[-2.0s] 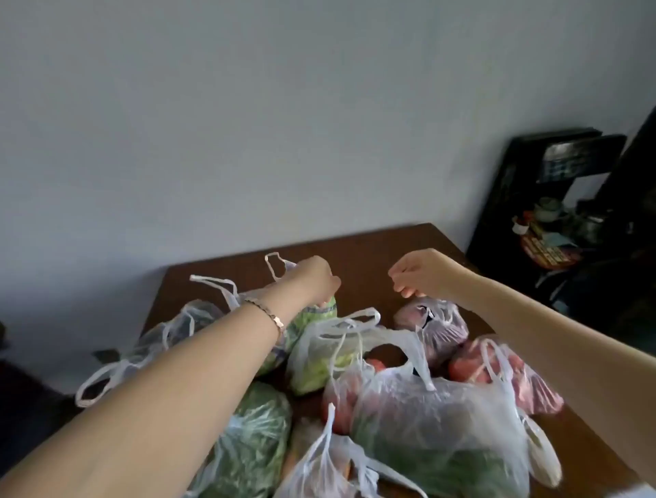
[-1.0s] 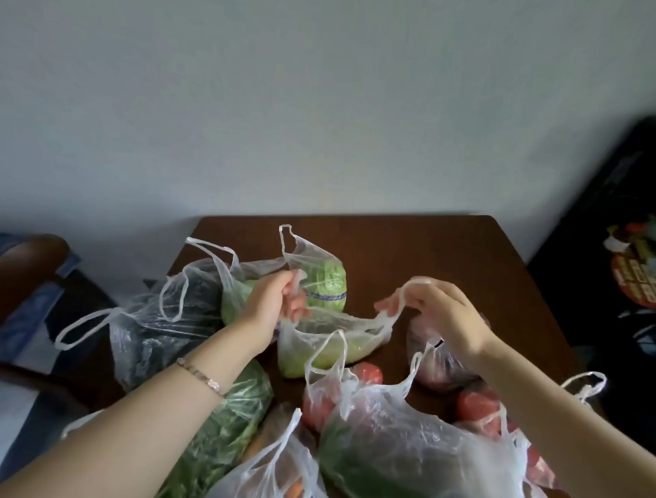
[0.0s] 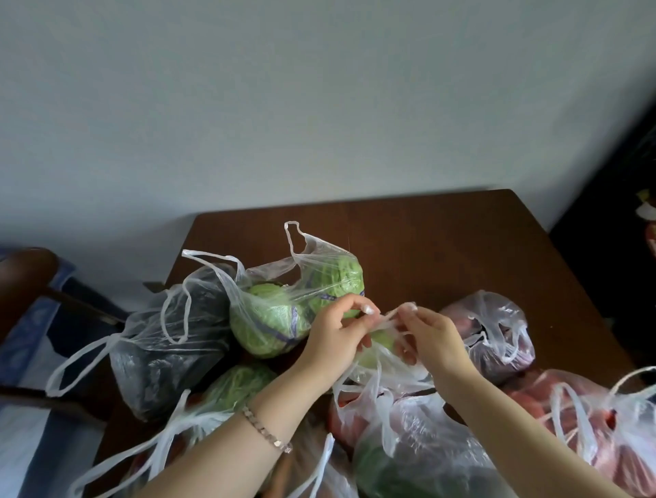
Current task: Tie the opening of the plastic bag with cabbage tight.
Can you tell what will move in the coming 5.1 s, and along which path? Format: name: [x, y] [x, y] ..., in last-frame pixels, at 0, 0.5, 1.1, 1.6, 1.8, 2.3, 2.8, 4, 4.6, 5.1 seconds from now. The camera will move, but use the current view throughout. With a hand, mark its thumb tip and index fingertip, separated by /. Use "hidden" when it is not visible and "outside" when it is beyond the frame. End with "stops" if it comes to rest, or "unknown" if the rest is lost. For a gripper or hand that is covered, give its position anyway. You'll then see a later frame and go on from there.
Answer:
small plastic bag with pale napa cabbage: [375, 354] [349, 365] [346, 355] [346, 351] [344, 353] [335, 360] [332, 363] [355, 351] [352, 351] [340, 364]
left hand: [377, 312]/[376, 316] [358, 312]/[354, 320] [283, 326]/[284, 319] [381, 307]/[379, 319] [358, 293]/[364, 314] [334, 276]/[342, 266] [363, 305]/[359, 300] [357, 331]/[355, 350] [351, 345]/[351, 346] [325, 338]/[328, 340]
right hand: [400, 304]/[390, 330] [370, 351]/[360, 323] [440, 332]/[449, 338] [367, 283]/[363, 291] [372, 323]/[370, 305] [354, 325]/[355, 343] [356, 321]/[359, 342] [358, 344]/[359, 330] [356, 365]/[349, 355] [381, 371]/[378, 378]

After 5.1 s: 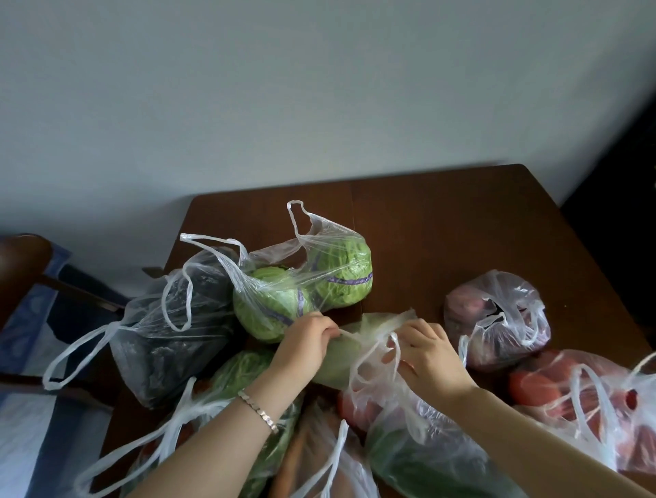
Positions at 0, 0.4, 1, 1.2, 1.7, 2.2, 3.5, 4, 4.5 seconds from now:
small plastic bag with pale napa cabbage: [354, 351] [370, 358] stops
small plastic bag with tomatoes: [370, 395] [380, 394] [379, 407] [377, 423] [392, 429] [399, 448] [396, 441] [380, 409] [392, 426]
left hand: [334, 323]/[337, 325] [335, 318]/[340, 289] [293, 318]/[290, 325] [284, 315]/[276, 321] [341, 332]/[377, 372] [388, 383]/[397, 375] [383, 379]/[375, 384] [296, 367]/[295, 377] [369, 368]/[390, 404]
right hand: [394, 356]/[391, 363] [416, 342]/[393, 323] [440, 335]/[419, 349] [435, 363]/[417, 369] [444, 358]/[433, 378] [397, 364]/[395, 392] [396, 402]/[392, 400] [451, 398]/[459, 424] [403, 354]/[397, 368]

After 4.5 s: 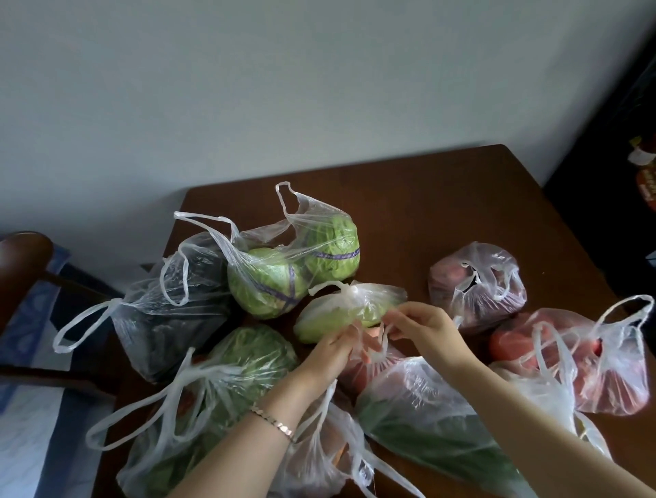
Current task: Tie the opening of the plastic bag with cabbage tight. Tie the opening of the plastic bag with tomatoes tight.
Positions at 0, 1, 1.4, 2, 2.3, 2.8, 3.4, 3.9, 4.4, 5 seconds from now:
small plastic bag with tomatoes: [369, 362] [356, 354] [372, 358] [365, 365] [366, 370] [365, 370] [366, 372] [367, 365] [381, 354] [379, 360]
plastic bag with cucumbers: [433, 424] [433, 424] [433, 424] [433, 424] [433, 424] [433, 424] [433, 424] [433, 424] [433, 424] [494, 440]
left hand: [355, 330]/[373, 357] [369, 315]/[387, 320] [368, 341]/[374, 332] [371, 344]/[369, 345] [369, 353]/[371, 357] [367, 348]/[364, 350] [369, 353]/[372, 355] [359, 345]/[364, 351] [351, 332]/[350, 335] [431, 365]/[402, 358]
right hand: [383, 311]/[379, 324] [364, 358]/[367, 365] [375, 342]/[366, 354] [370, 354]/[376, 330] [371, 361]/[358, 349] [369, 359]/[372, 352] [375, 366]/[365, 362] [372, 360]/[376, 361] [419, 360]/[424, 356] [474, 366]/[460, 365]

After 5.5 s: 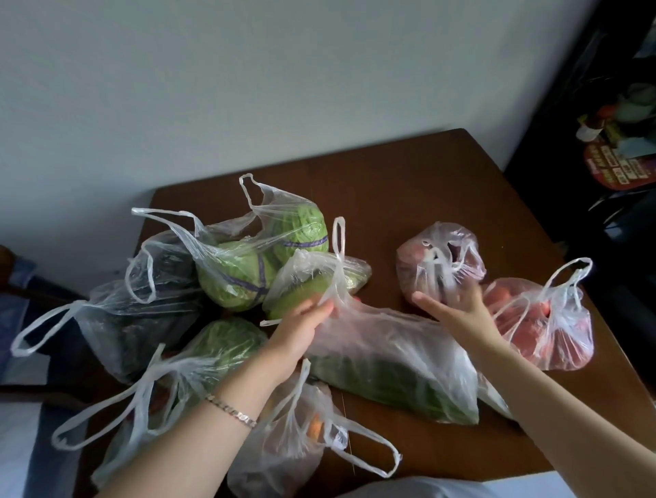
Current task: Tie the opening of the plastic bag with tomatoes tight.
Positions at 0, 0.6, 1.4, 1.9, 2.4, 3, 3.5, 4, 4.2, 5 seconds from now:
plastic bag with cucumbers: [395, 361] [409, 385] [404, 392] [402, 388] [399, 383] [395, 373] [390, 375] [388, 373] [388, 374] [385, 382]
left hand: [342, 298]/[347, 304] [372, 278]/[378, 306] [390, 312]/[398, 319] [378, 311]/[381, 310] [352, 304]/[374, 320] [363, 312]/[362, 320] [381, 319]/[389, 336] [354, 311]/[362, 324] [358, 294]/[362, 310] [386, 339]/[388, 337]
right hand: [411, 299]/[444, 277] [426, 300]/[405, 311] [403, 315]/[395, 330] [383, 348]/[379, 362] [411, 299]/[387, 315] [451, 301]/[444, 321] [391, 349]/[380, 338] [392, 334]/[388, 343] [384, 336]/[375, 340] [389, 344]/[382, 349]

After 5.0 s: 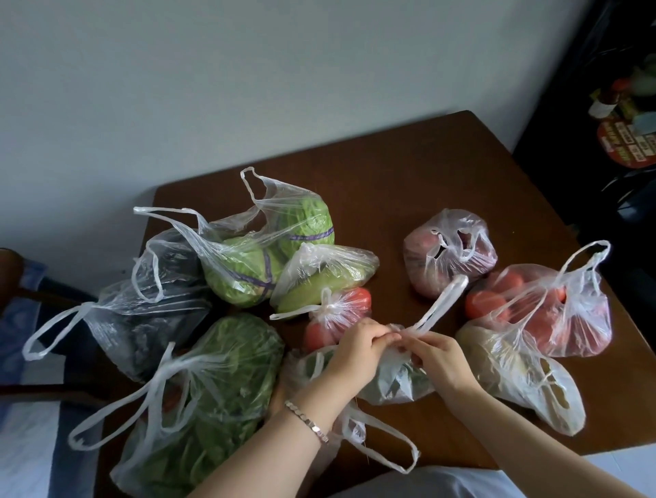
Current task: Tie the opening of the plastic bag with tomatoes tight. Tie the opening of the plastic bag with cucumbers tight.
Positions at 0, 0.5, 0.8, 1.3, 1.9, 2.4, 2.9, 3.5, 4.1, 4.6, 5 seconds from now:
plastic bag with cucumbers: [397, 374] [398, 373] [395, 369] [401, 376] [402, 369] [398, 366] [400, 334] [412, 319] stops
plastic bag with carrots: [312, 423] [312, 423] [312, 423] [312, 423] [312, 423] [312, 423] [312, 423] [274, 475] [306, 453] [323, 420] [329, 430]
left hand: [396, 331]/[398, 328] [401, 333]/[397, 336] [400, 328]/[393, 331] [408, 344]/[401, 344] [395, 327]/[402, 325] [379, 315]/[396, 329] [362, 305]/[343, 280] [299, 352]/[297, 378] [297, 318]/[301, 345] [285, 296]/[288, 327] [306, 308]/[323, 335]
right hand: [400, 336]/[393, 341] [391, 327]/[414, 319] [402, 343]/[391, 329] [407, 352]/[403, 350] [406, 342]/[397, 338] [404, 354]/[409, 352] [415, 297]/[418, 292] [323, 405]/[341, 376] [370, 363]/[388, 386] [366, 350]/[386, 364] [399, 329]/[438, 351]

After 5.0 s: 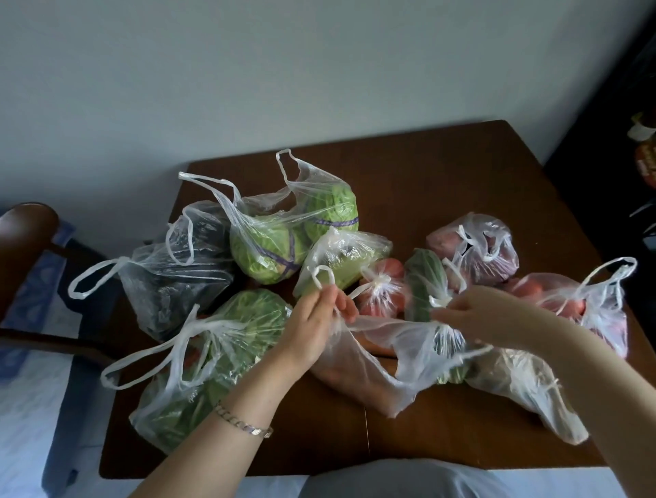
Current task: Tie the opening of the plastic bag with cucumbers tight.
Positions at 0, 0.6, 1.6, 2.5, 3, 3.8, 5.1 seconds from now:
left hand: [333, 283]/[346, 310] [380, 320]/[388, 318] [377, 324]/[372, 328] [279, 325]/[292, 329] [376, 312]/[384, 341] [297, 311]/[305, 336] [368, 350]/[363, 352]
right hand: [420, 313]/[457, 337] [393, 313]/[385, 322] [387, 354]/[377, 331] [418, 331]/[420, 352] [399, 286]/[395, 314] [382, 344]/[386, 362] [375, 335]/[369, 349]

